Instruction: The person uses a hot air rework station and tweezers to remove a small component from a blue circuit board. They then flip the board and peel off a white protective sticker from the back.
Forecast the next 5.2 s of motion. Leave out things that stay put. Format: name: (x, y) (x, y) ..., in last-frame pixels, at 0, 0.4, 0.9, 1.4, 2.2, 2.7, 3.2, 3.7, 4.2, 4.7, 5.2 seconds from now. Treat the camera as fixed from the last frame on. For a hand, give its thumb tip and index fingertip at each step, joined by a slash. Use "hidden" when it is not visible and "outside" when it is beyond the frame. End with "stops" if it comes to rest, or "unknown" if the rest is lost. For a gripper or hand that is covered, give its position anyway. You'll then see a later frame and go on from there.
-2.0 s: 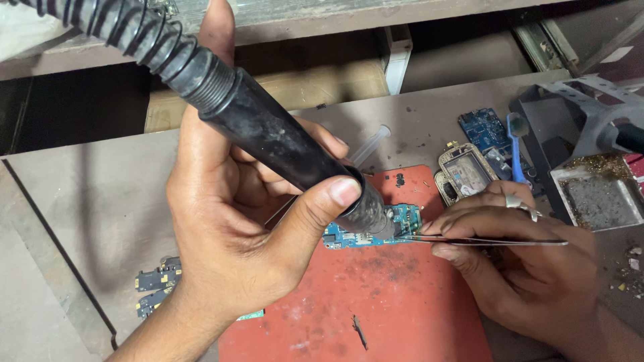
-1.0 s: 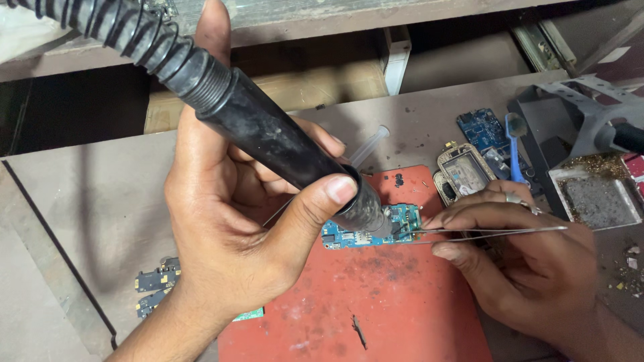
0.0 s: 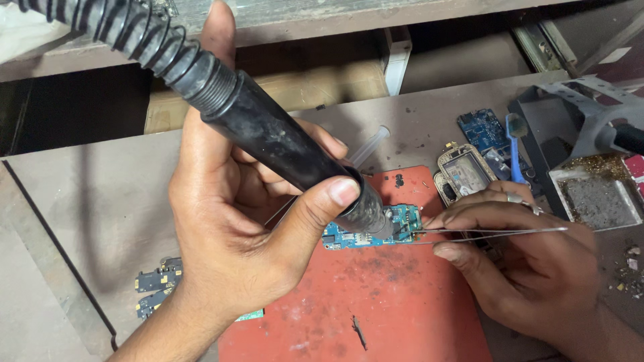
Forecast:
left hand: (346, 174)/(231, 37) (345, 172)/(224, 30) (347, 173)/(222, 29) (346, 175)/(233, 36) (347, 175)/(223, 29) (349, 177)/(233, 32) (348, 175)/(234, 33) (350, 178)/(240, 35) (350, 177)/(246, 40) (352, 177)/(238, 31) (347, 178)/(233, 27)
right hand: (441, 240)/(452, 217) (440, 243)/(450, 220) (443, 243)/(453, 225) (442, 244)/(450, 228) (442, 245)/(453, 226) (439, 240)/(450, 221) (440, 240)/(448, 221) (438, 240)/(446, 224) stops

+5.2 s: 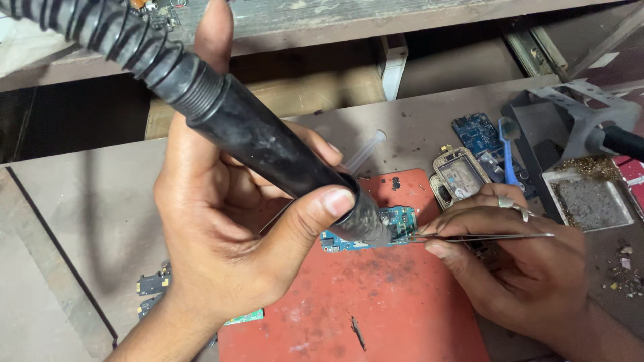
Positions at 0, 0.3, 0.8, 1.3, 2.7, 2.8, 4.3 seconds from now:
black hot air gun handpiece: (266, 144) (269, 147) (276, 152) (276, 153) (283, 159) (287, 162) (256, 140)
left hand: (342, 183)/(229, 37) (344, 184)/(238, 40) (346, 191)/(260, 57) (347, 194)/(256, 57) (351, 198)/(287, 79) (354, 203)/(291, 87) (335, 177)/(233, 57)

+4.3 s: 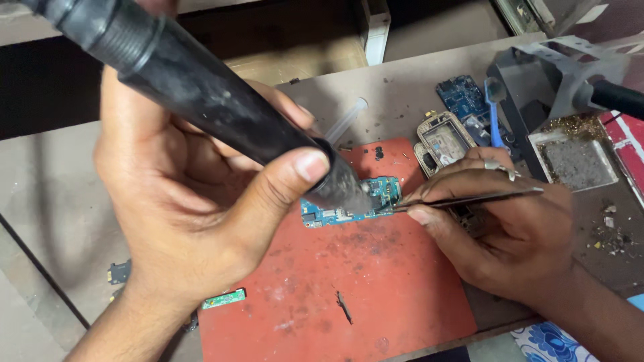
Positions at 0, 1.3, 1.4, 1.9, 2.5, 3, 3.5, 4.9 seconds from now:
black hot air gun handpiece: (219, 104) (213, 111) (201, 104) (199, 112) (228, 121) (232, 119) (238, 116) (160, 89)
metal tweezers: (461, 200) (459, 194) (459, 194) (462, 193) (460, 192) (463, 194) (464, 195) (499, 121)
left hand: (312, 143)/(186, 6) (309, 148)/outside (306, 144)/outside (312, 143)/(175, 1) (323, 159)/(200, 4) (327, 160)/(207, 14) (328, 157)/(216, 17) (274, 106)/outside
right hand: (422, 208)/(426, 195) (424, 204)/(425, 190) (424, 203)/(426, 189) (423, 203)/(425, 189) (424, 204)/(427, 190) (422, 201)/(428, 187) (421, 203)/(430, 188) (456, 146)/(460, 116)

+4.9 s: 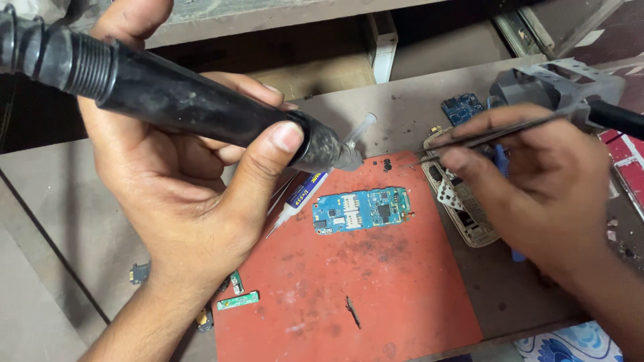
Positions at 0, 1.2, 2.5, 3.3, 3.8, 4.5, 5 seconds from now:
black hot air gun handpiece: (191, 105) (201, 103) (226, 117) (239, 120) (233, 118) stops
metal tweezers: (493, 135) (445, 136) (459, 177) (468, 172) stops
left hand: (288, 119)/(152, 21) (297, 123)/(163, 17) (311, 138)/(186, 20) (317, 147)/(198, 20) (313, 146)/(199, 21) (317, 144)/(194, 15) (317, 149)/(194, 18)
right hand: (454, 157)/(457, 130) (424, 154)/(422, 138) (431, 193)/(432, 172) (443, 187)/(443, 161) (441, 187)/(443, 160) (434, 186)/(437, 161) (435, 186)/(435, 164)

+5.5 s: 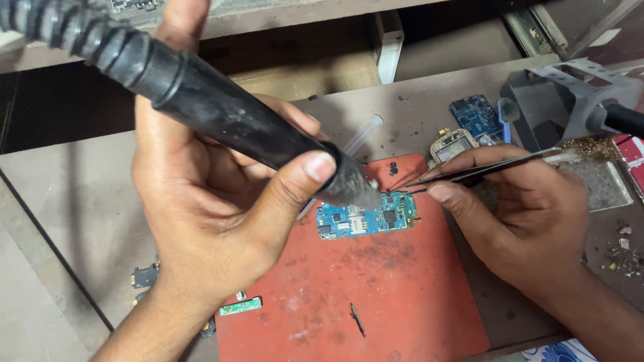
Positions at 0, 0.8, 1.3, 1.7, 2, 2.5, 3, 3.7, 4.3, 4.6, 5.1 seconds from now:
black hot air gun handpiece: (240, 123) (244, 126) (245, 127) (243, 128) (231, 120) (229, 120) (228, 119) (250, 126) (245, 123) stops
metal tweezers: (471, 172) (470, 173) (470, 174) (469, 175) (465, 179) stops
left hand: (324, 153)/(193, 18) (325, 152)/(198, 22) (326, 155)/(201, 21) (324, 154)/(200, 22) (317, 144)/(196, 21) (318, 140)/(189, 12) (317, 144)/(186, 16) (328, 153)/(201, 20) (324, 152)/(200, 21) (319, 145)/(193, 16) (321, 147)/(195, 17)
right hand: (441, 190)/(443, 165) (440, 190)/(442, 165) (439, 191)/(441, 166) (440, 192)/(442, 167) (433, 195)/(433, 175) (429, 200)/(432, 180) stops

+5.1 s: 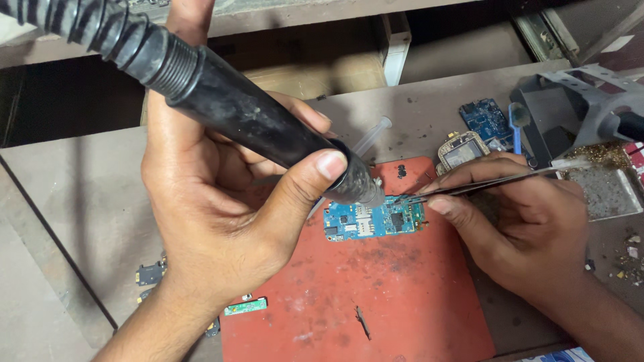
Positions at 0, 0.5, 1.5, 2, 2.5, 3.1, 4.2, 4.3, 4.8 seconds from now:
left hand: (333, 147)/(210, 13) (332, 147)/(215, 18) (333, 148)/(218, 17) (332, 146)/(219, 18) (331, 145)/(216, 18) (331, 151)/(220, 24) (332, 152)/(215, 17) stops

